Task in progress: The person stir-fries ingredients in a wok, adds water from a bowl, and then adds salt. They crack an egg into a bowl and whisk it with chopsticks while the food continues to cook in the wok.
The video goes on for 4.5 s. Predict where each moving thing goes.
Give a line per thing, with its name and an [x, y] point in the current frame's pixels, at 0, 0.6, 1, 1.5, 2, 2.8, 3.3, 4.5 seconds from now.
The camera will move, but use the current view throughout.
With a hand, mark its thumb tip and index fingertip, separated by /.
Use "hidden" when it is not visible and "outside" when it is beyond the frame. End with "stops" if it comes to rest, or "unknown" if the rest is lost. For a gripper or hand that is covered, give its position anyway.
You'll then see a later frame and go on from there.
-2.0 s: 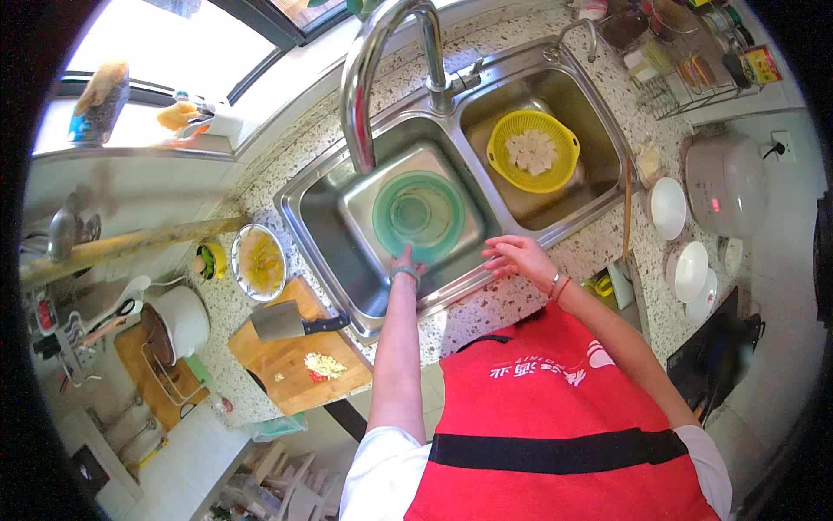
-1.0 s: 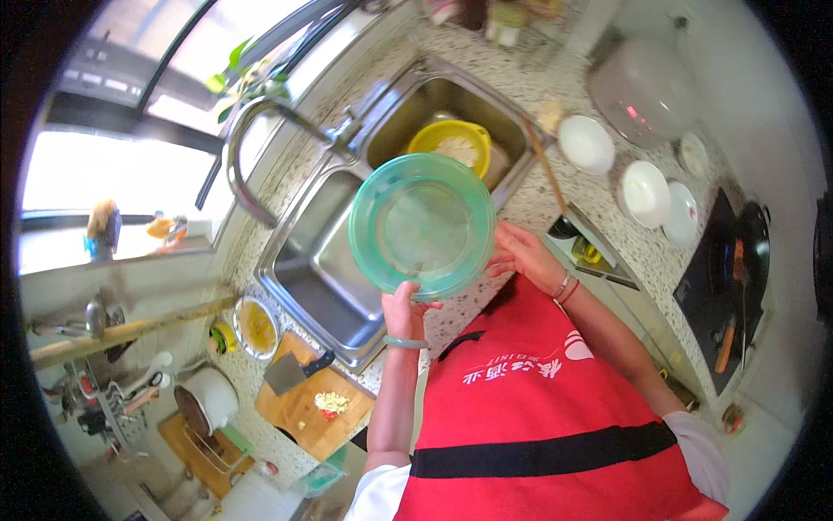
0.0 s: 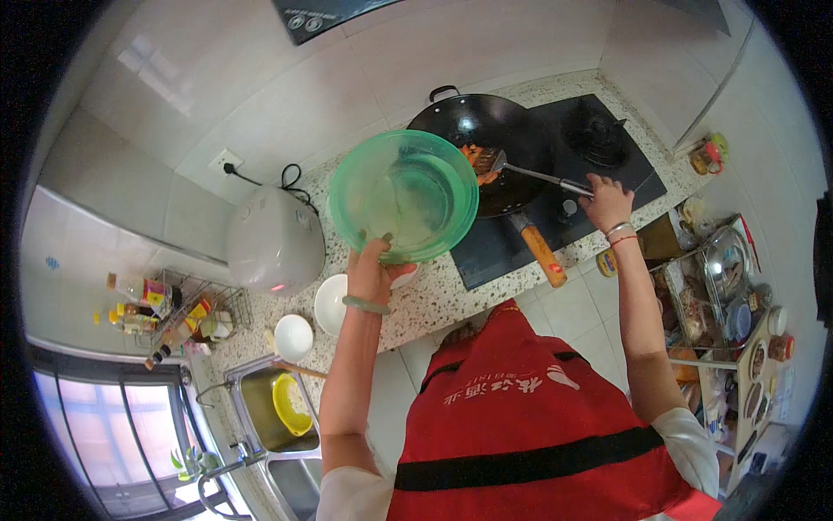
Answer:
green translucent plastic bowl: [404, 195] [426, 156] [429, 155] [426, 146] [423, 141] [417, 133] [395, 137] [429, 121]
slotted metal spatula: [527, 172] [548, 165] [542, 179] [551, 172] [553, 166] [548, 162] [533, 179] [561, 157]
left hand: [384, 240]/[380, 226] [412, 184]/[397, 177] [418, 183]/[386, 175] [418, 175]/[376, 165] [418, 172]/[373, 160] [416, 166]/[382, 155] [398, 170]/[369, 164] [425, 165]/[382, 137]
right hand: [587, 200]/[592, 178] [586, 199]/[578, 214] [580, 202]/[565, 215] [588, 202]/[576, 215] [588, 201]/[583, 215] [586, 195]/[579, 203] [573, 189]/[564, 198] [623, 189]/[613, 169]

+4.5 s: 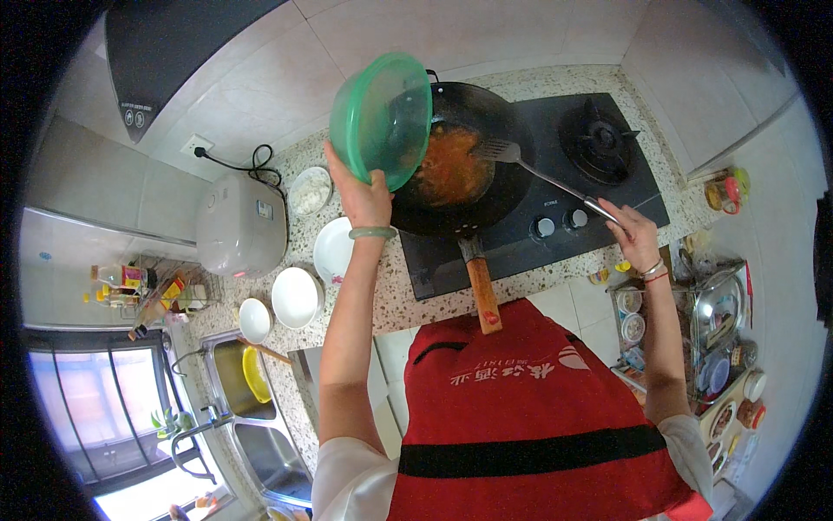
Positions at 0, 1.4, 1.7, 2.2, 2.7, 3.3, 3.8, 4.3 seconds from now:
green translucent plastic bowl: [381, 122] [350, 157] [363, 147] [386, 137] [376, 146] [325, 201] [275, 352] [252, 462]
left hand: [373, 172]/[326, 141] [353, 201]/[329, 192] [366, 198]/[320, 182] [383, 193]/[333, 166] [377, 188]/[365, 176] [327, 259]/[329, 245] [292, 391]/[287, 375] [277, 474]/[263, 486]
right hand: [612, 224]/[604, 199] [597, 206]/[596, 183] [594, 197]/[598, 176] [538, 218]/[530, 208] [551, 219]/[539, 211] [447, 339]/[424, 331] [312, 357]/[312, 340] [280, 450]/[285, 447]

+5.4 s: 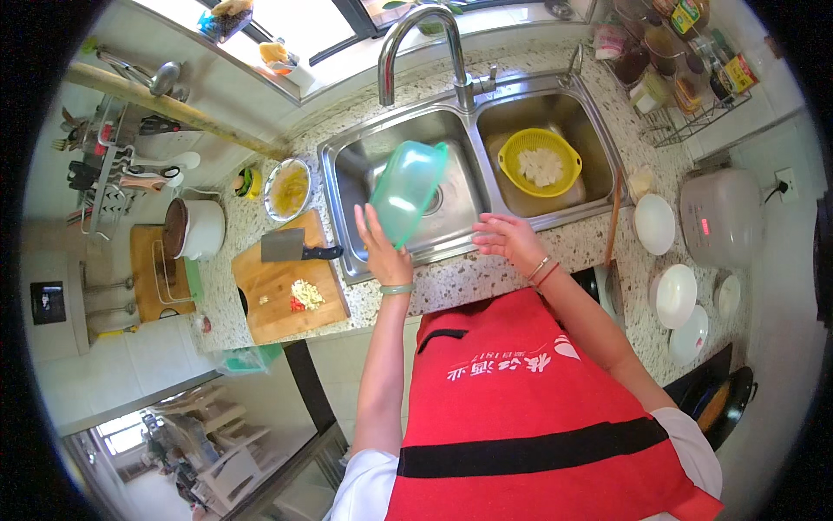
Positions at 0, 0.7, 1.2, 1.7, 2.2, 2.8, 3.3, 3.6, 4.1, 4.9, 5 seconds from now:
green translucent plastic bowl: [409, 193] [396, 200] [381, 217] [395, 211] [393, 204] [410, 206] [274, 233] [289, 413] [382, 498] [426, 508] [430, 505]
left hand: [391, 240]/[367, 205] [392, 249]/[359, 216] [380, 259]/[346, 227] [396, 256]/[393, 241] [382, 246]/[368, 241] [357, 307]/[358, 298] [366, 376]/[366, 369] [354, 432]/[349, 429] [413, 500]/[421, 491] [437, 495]/[443, 490] [439, 491]/[445, 486]
right hand: [494, 219]/[483, 217] [467, 219]/[460, 224] [449, 232]/[445, 235] [446, 231]/[445, 239] [449, 223]/[446, 218] [444, 235]/[426, 242] [331, 232]/[328, 222] [302, 390]/[300, 381] [369, 475]/[371, 469] [398, 501]/[400, 494] [400, 499]/[402, 493]

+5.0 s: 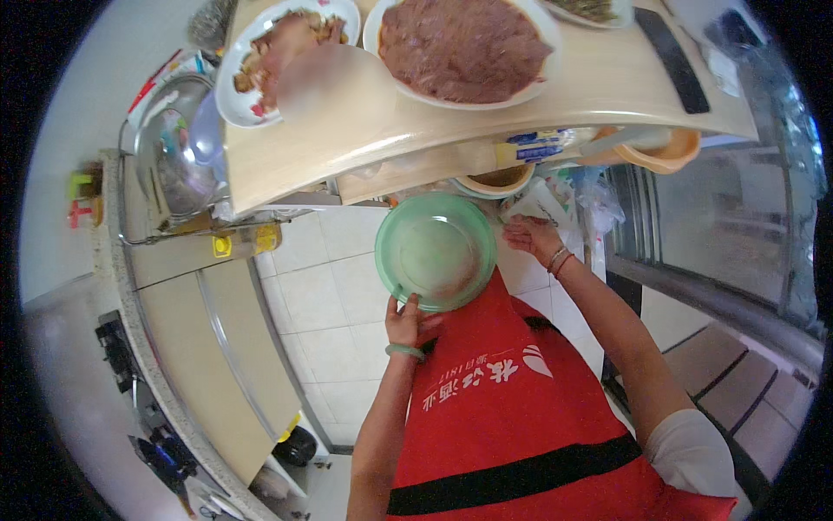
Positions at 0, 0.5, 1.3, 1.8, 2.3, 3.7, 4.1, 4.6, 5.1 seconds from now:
green translucent plastic bowl: [435, 251] [431, 220] [485, 189] [485, 189] [485, 189] hidden hidden hidden hidden
left hand: [415, 297]/[407, 290] [412, 252]/[407, 244] [451, 233]/[438, 215] [443, 369]/[449, 355] [547, 463]/[542, 459] outside outside outside outside
right hand: [517, 215]/[512, 220] [519, 178]/[512, 181] [516, 179]/[506, 186] [519, 327]/[518, 323] [539, 467]/[537, 457] outside outside outside outside

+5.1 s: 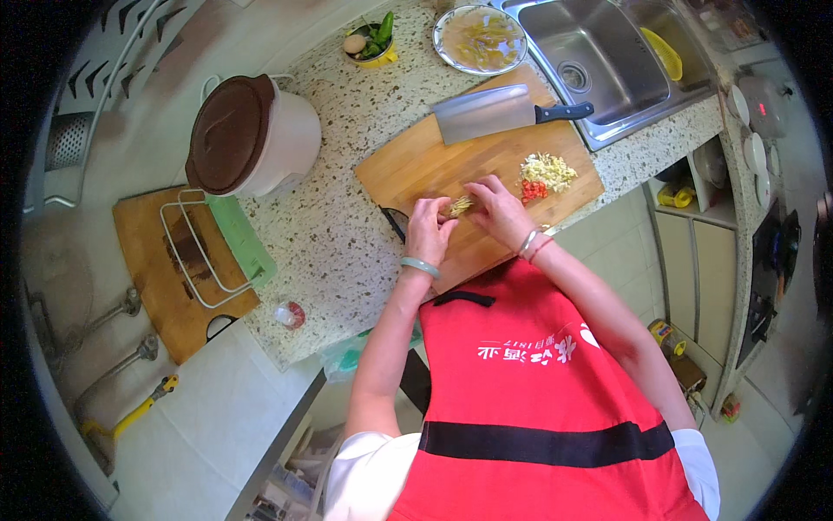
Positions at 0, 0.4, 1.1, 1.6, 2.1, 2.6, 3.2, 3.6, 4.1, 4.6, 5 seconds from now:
slotted metal spatula: hidden hidden hidden [772, 291] [772, 291] [772, 291] [772, 291] [772, 291] [772, 291] [755, 284] [770, 286]
small bunch of ginger shreds: [459, 206] [459, 208] [481, 207] [648, 222] [758, 274] [802, 266] hidden hidden hidden hidden hidden
left hand: [457, 222]/[448, 204] [454, 214]/[449, 207] [474, 210]/[468, 207] [638, 222]/[633, 216] [752, 270]/[751, 266] [799, 261]/[798, 258] [789, 235]/[794, 231] [786, 240]/[795, 236] [787, 236]/[789, 235] [785, 254]/[783, 255] [784, 264]/[783, 261]
right hand: [476, 212]/[470, 187] [467, 211]/[467, 202] [481, 210]/[478, 207] [639, 226]/[635, 220] [752, 273]/[750, 268] [798, 266]/[796, 264] [789, 254]/[790, 252] [786, 264]/[785, 263] [774, 295]/[775, 295] [749, 318]/[752, 316] [762, 324]/[765, 324]

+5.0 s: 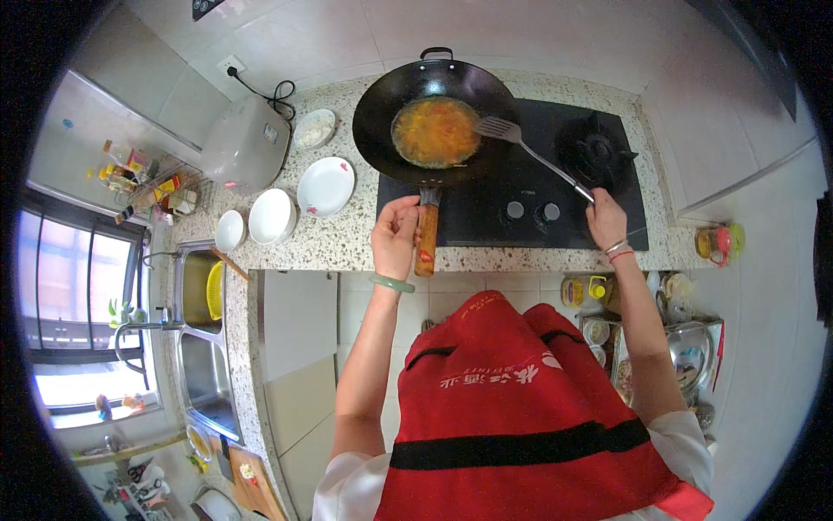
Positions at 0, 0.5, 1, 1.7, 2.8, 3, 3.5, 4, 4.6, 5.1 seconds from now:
slotted metal spatula: [534, 154] [509, 166] [533, 156] [493, 149] [535, 161] [519, 158] stops
pale green salt container: [184, 201] [184, 201] [184, 201] [184, 201] [184, 201] [184, 201] [184, 201] [184, 211] [173, 218] [191, 229]
left hand: [414, 209]/[418, 199] [421, 265]/[423, 250] [474, 349]/[476, 339] [443, 285]/[444, 271] [410, 229]/[413, 228] [372, 220]/[372, 214] [225, 219]/[231, 214] [182, 213]/[188, 213] [174, 226]/[184, 232] [197, 251]/[206, 252]
right hand: [589, 205]/[594, 193] [578, 185]/[581, 176] [576, 191]/[579, 173] [547, 179]/[542, 159] [577, 194]/[584, 177] [571, 182]/[560, 181] [273, 241]/[269, 245] [223, 233]/[222, 239] [211, 228]/[211, 234] [211, 219]/[212, 218]

